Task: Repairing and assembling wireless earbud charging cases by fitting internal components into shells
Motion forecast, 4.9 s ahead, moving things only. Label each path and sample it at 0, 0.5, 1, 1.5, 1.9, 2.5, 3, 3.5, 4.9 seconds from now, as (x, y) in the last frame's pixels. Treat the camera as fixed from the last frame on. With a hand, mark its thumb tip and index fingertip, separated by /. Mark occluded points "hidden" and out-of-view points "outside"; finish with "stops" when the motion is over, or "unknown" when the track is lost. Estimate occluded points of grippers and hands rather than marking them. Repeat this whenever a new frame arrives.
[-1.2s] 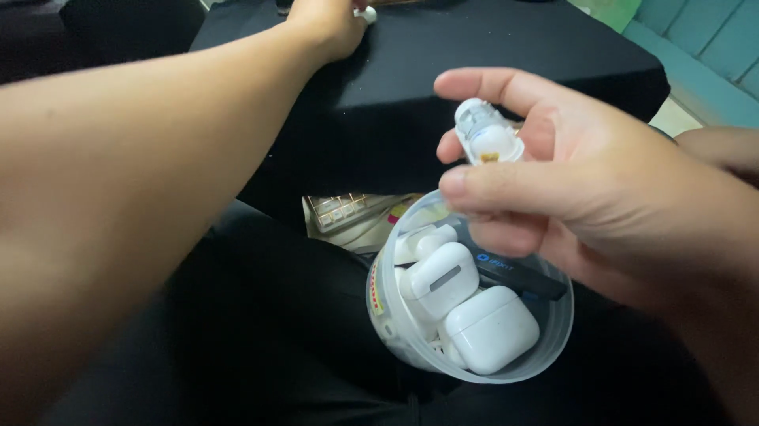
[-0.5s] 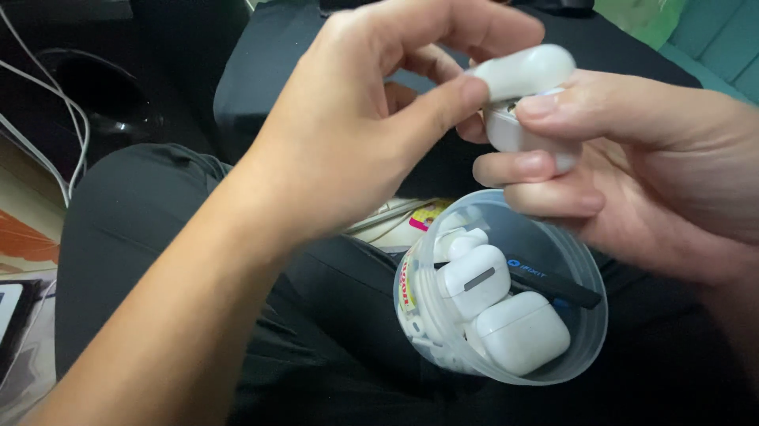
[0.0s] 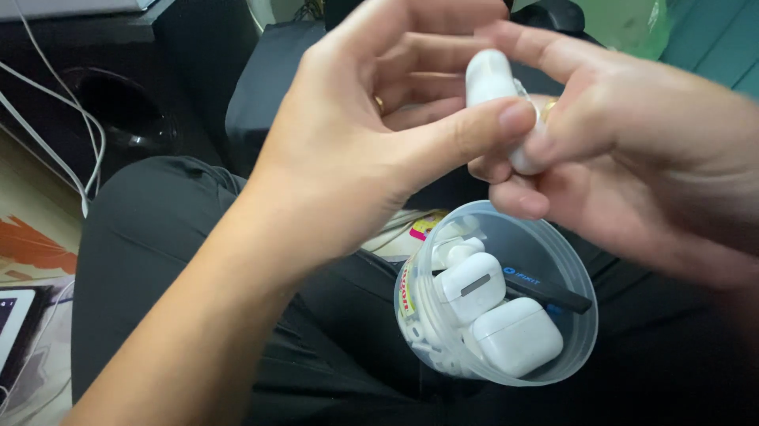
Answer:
white earbud case body: (522, 136) (523, 108) (519, 117) (495, 131) (478, 140) (478, 171) (495, 195) (503, 211) (486, 145)
white earbud case lid: (492, 89) (500, 95) (497, 106) (469, 112) (468, 88) (481, 104) (500, 122) (507, 139) (496, 62)
left hand: (517, 122)/(495, 19) (536, 199)/(516, 42) (514, 206)/(522, 45) (507, 191)/(492, 79) (477, 112)/(457, 121) (460, 94)/(462, 146) (494, 111)/(469, 152) (501, 130)/(457, 165) (453, 60)/(477, 83)
right hand: (528, 175)/(452, 45) (454, 123)/(432, 38) (460, 136)/(420, 45) (455, 121)/(450, 165) (485, 134)/(477, 129) (518, 123)/(480, 164) (507, 118)/(489, 189) (510, 135)/(507, 211) (503, 73)/(501, 157)

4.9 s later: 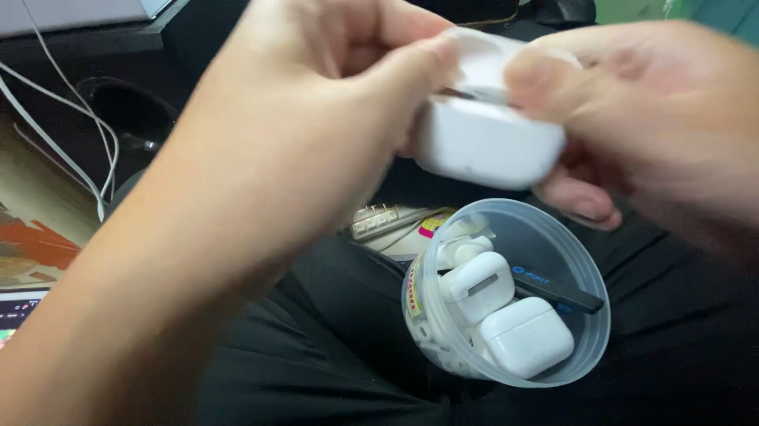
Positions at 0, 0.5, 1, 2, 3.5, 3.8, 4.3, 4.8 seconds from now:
white earbud case body: (489, 144) (511, 192) (514, 150) (510, 122) (529, 243) stops
white earbud case lid: (492, 62) (503, 103) (493, 74) (515, 51) (502, 229) stops
clear plastic tub of earbud parts: (506, 293) (506, 293) (506, 293) (506, 293) (516, 286) (511, 270) (520, 274) (520, 274)
black iFixit pry tool: (551, 288) (551, 288) (551, 288) (551, 288) (551, 288) (551, 288) (551, 288) (538, 232)
left hand: (449, 61)/(474, 83) (478, 77)/(493, 85) (490, 56)/(500, 88) (487, 65)/(501, 51) (428, 244)/(467, 240) (450, 204)/(453, 240) (434, 191)/(447, 199) (452, 199)/(464, 188)

